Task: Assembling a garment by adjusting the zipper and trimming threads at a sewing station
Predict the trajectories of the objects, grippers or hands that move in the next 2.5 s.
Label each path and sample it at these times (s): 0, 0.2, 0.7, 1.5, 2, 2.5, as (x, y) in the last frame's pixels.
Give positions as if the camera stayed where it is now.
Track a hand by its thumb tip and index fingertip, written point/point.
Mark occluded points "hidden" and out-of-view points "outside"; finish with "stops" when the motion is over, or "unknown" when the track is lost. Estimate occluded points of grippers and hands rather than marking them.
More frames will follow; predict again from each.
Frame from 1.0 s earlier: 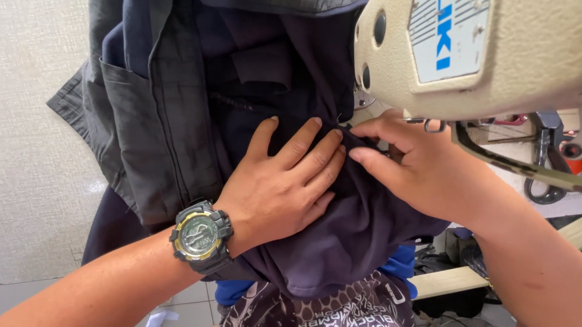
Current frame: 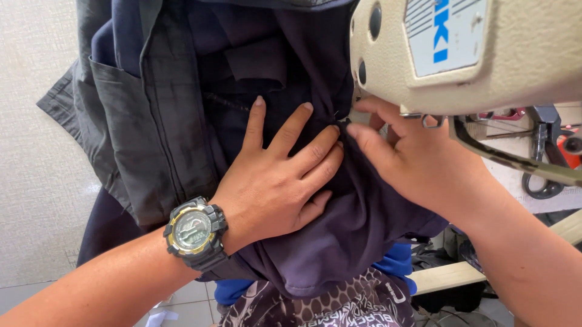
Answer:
left hand: (332, 190)/(340, 146) (333, 190)/(340, 144) (331, 193)/(340, 147) (330, 195)/(339, 148) (330, 194)/(339, 147) (340, 187)/(351, 135)
right hand: (357, 136)/(357, 118) (353, 121)/(338, 99) (361, 145)/(360, 129) (373, 138)/(351, 127) (365, 141)/(363, 126) (416, 117)/(396, 94)

